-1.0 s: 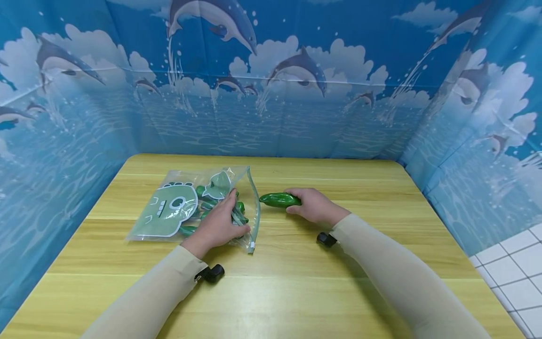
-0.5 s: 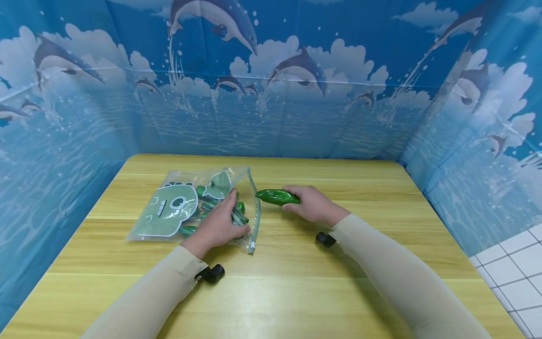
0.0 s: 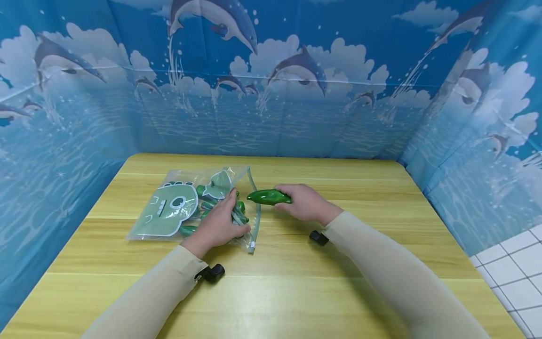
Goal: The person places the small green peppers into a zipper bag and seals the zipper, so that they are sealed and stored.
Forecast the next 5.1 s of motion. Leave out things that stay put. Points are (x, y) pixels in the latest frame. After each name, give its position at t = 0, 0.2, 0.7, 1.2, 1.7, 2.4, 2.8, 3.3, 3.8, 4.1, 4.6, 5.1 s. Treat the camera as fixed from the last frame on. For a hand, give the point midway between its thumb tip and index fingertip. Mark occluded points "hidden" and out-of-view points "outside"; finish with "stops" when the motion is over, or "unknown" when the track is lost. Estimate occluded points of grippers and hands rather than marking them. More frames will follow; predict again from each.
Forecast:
small green pepper: (269, 197) (266, 200) (263, 203) (261, 208) (252, 208) (245, 207) (243, 207) (240, 207) stops
right hand: (280, 200) (278, 202) (277, 207) (275, 211) (264, 211) (255, 209) (258, 204) (253, 206) stops

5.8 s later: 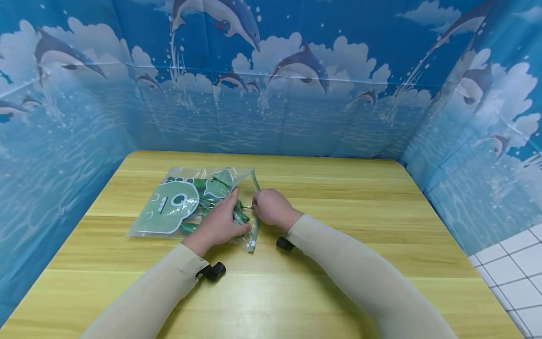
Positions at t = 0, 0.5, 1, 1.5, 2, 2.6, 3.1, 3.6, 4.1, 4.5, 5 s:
right hand: (261, 208) (260, 208) (257, 207) (256, 207) (255, 205) (273, 192) (287, 190) (291, 192) (292, 194) (293, 199) (293, 203)

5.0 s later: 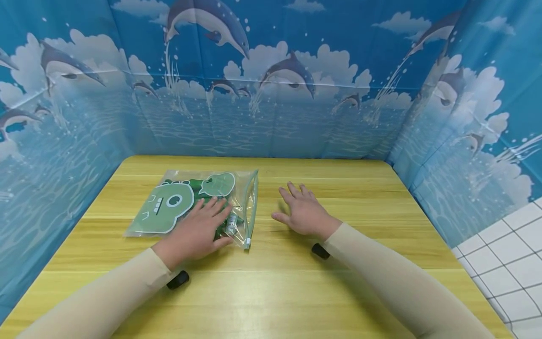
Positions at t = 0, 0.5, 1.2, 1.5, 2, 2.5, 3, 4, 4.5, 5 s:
left hand: (240, 222) (244, 231) (248, 238) (249, 239) (253, 241) (253, 240) (249, 241) (249, 228) (251, 225) (253, 225)

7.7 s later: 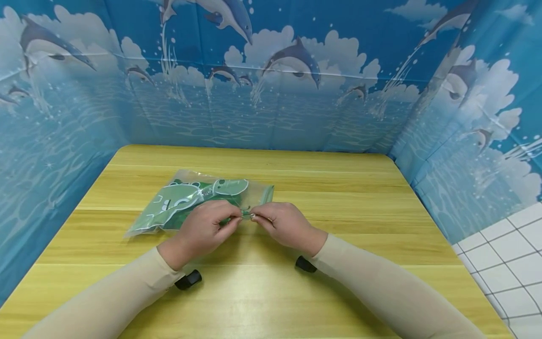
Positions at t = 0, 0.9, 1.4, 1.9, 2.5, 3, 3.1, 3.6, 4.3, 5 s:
left hand: (250, 219) (246, 216) (243, 214) (241, 213) (237, 209) (235, 208) (235, 208) stops
right hand: (259, 218) (264, 214) (267, 212) (269, 211) (271, 209) stops

